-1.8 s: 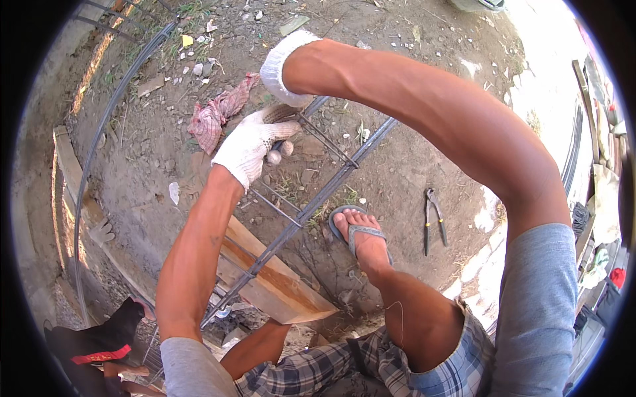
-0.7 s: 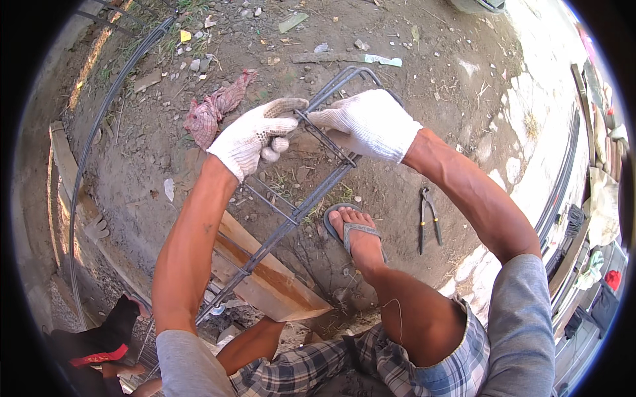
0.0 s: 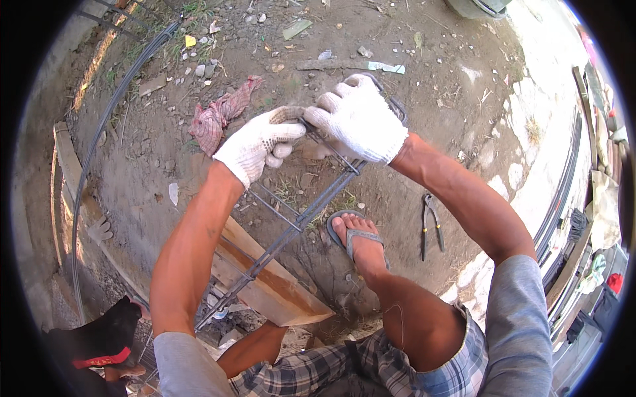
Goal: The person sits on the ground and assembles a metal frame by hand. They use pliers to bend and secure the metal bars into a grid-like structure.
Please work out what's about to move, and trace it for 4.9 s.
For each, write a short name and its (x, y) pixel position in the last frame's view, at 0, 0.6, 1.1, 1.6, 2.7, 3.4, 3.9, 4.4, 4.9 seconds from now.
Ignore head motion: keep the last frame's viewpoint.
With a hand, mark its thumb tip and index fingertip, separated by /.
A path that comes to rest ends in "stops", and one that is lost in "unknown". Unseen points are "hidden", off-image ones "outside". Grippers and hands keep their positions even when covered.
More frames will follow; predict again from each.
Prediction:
long steel rebar cage: (284, 236) (286, 235) (285, 236) (286, 232) (284, 232) (284, 231) (282, 235) (271, 239) (281, 233)
thin tie wire: (302, 120) (300, 119) (301, 117) (299, 116) (422, 113) (291, 128) (284, 126) (287, 120) (289, 115)
left hand: (300, 131)/(307, 118) (303, 129)/(303, 118) (288, 116)/(295, 116) (290, 111)/(293, 126) (291, 106)/(290, 131) (287, 111)/(288, 137) (286, 112)/(281, 131) (273, 114)/(276, 123) (296, 121)/(288, 123)
right hand: (323, 129)/(315, 116) (326, 126)/(315, 119) (322, 120)/(317, 113) (303, 102)/(293, 103) (306, 145)/(314, 139) (289, 174)/(298, 144) (284, 175)/(285, 160) (265, 141)/(274, 141) (263, 118)/(273, 108)

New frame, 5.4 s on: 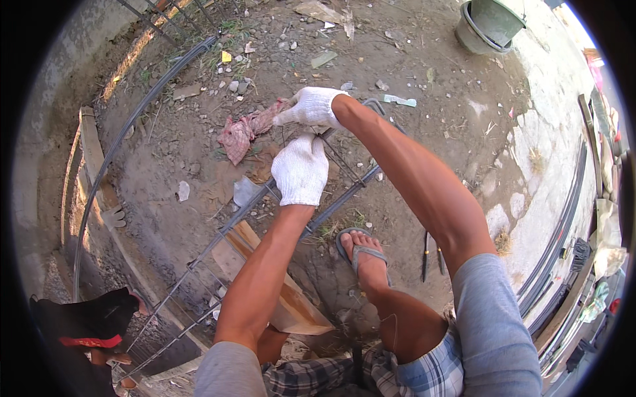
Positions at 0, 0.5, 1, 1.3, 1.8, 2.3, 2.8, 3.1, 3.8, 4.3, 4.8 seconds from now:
long steel rebar cage: (260, 213) (254, 217) (260, 214) (254, 222) (249, 236) (245, 242) (256, 217) (255, 217) (258, 236) stops
black and yellow pliers: (432, 253) (432, 253) (432, 253) (432, 253) (432, 253) (432, 253) (431, 241) (436, 259) (240, 164) (228, 160) (256, 152)
left hand: (318, 139)/(312, 141) (318, 138)/(311, 142) (320, 139)/(318, 130) (317, 140)/(317, 131) (322, 144)/(321, 134) (337, 135)/(335, 129) (319, 139)/(316, 133) (321, 140)/(318, 132) (330, 138)/(327, 134) (333, 134)/(332, 135) (336, 133)/(331, 139)
right hand: (278, 122)/(288, 122) (310, 97)/(318, 113) (320, 95)/(328, 112) (337, 132)/(323, 114) (330, 136)/(333, 129) (436, 226)/(451, 211) (426, 257)/(440, 236) (434, 252)/(427, 254) (413, 110)/(370, 91) (372, 104)/(343, 86) (392, 99)/(356, 88)

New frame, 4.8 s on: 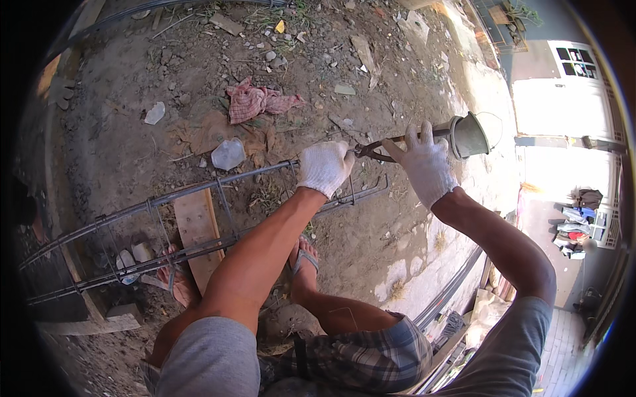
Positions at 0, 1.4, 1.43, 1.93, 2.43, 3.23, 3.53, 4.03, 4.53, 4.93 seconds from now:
long steel rebar cage: (227, 206) (227, 206) (228, 206) (201, 205) (218, 204) (218, 206) (219, 204) (219, 207) (221, 206) (224, 206)
black and yellow pliers: (388, 149) (381, 156) (382, 157) (372, 169) (375, 147) (374, 160) (377, 179) (382, 157) stops
left hand: (351, 155)/(341, 156) (343, 158)/(346, 143) (341, 158)/(347, 140) (331, 145)/(328, 139) (342, 156)/(334, 155) stops
right hand: (410, 160)/(390, 138) (397, 161)/(399, 161) (396, 161)/(399, 162) (383, 194)/(390, 184) (401, 156)/(392, 135) (390, 181)/(400, 177) (389, 202)/(394, 183) (401, 164)/(413, 170) (402, 171)/(402, 166) (418, 173)/(408, 146)

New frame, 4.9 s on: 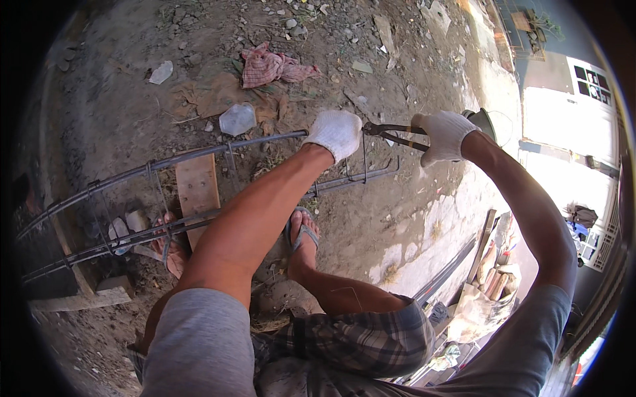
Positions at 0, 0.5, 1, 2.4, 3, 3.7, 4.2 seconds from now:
black and yellow pliers: (401, 135) (400, 128) (396, 144) (403, 121) (399, 127) (394, 115) (398, 121)
left hand: (358, 135)/(349, 133) (356, 133)/(350, 131) (355, 133)/(348, 132) (373, 133)/(359, 134) (349, 129)/(348, 122) (357, 132)/(348, 130) (357, 134)/(348, 134)
right hand: (432, 160)/(425, 131) (424, 133)/(426, 124) (412, 155)/(417, 153) (426, 133)/(415, 101) (426, 131)/(426, 125) (424, 107)/(407, 96) (417, 124)/(432, 123)

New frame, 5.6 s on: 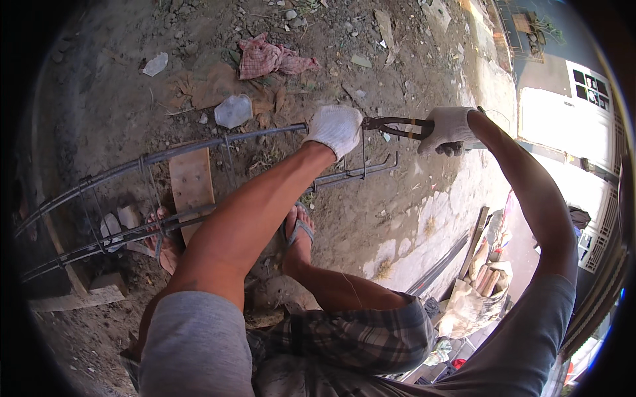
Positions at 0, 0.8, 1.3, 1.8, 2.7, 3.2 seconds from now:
long steel rebar cage: (224, 169) (222, 167) (220, 168) (220, 166) (296, 212) (291, 222)
black and yellow pliers: (402, 127) (400, 125) (397, 122) (409, 133) (339, 240) (326, 241)
left hand: (353, 128)/(350, 127) (354, 128)/(351, 124) (350, 127)/(348, 124) (353, 129)/(350, 123) (287, 167)/(292, 176) (208, 259)/(221, 202)
right hand: (430, 153)/(436, 147) (421, 143)/(430, 137) (430, 134)/(417, 106) (423, 148)/(431, 161) (337, 255)/(346, 234) (322, 253)/(330, 241)

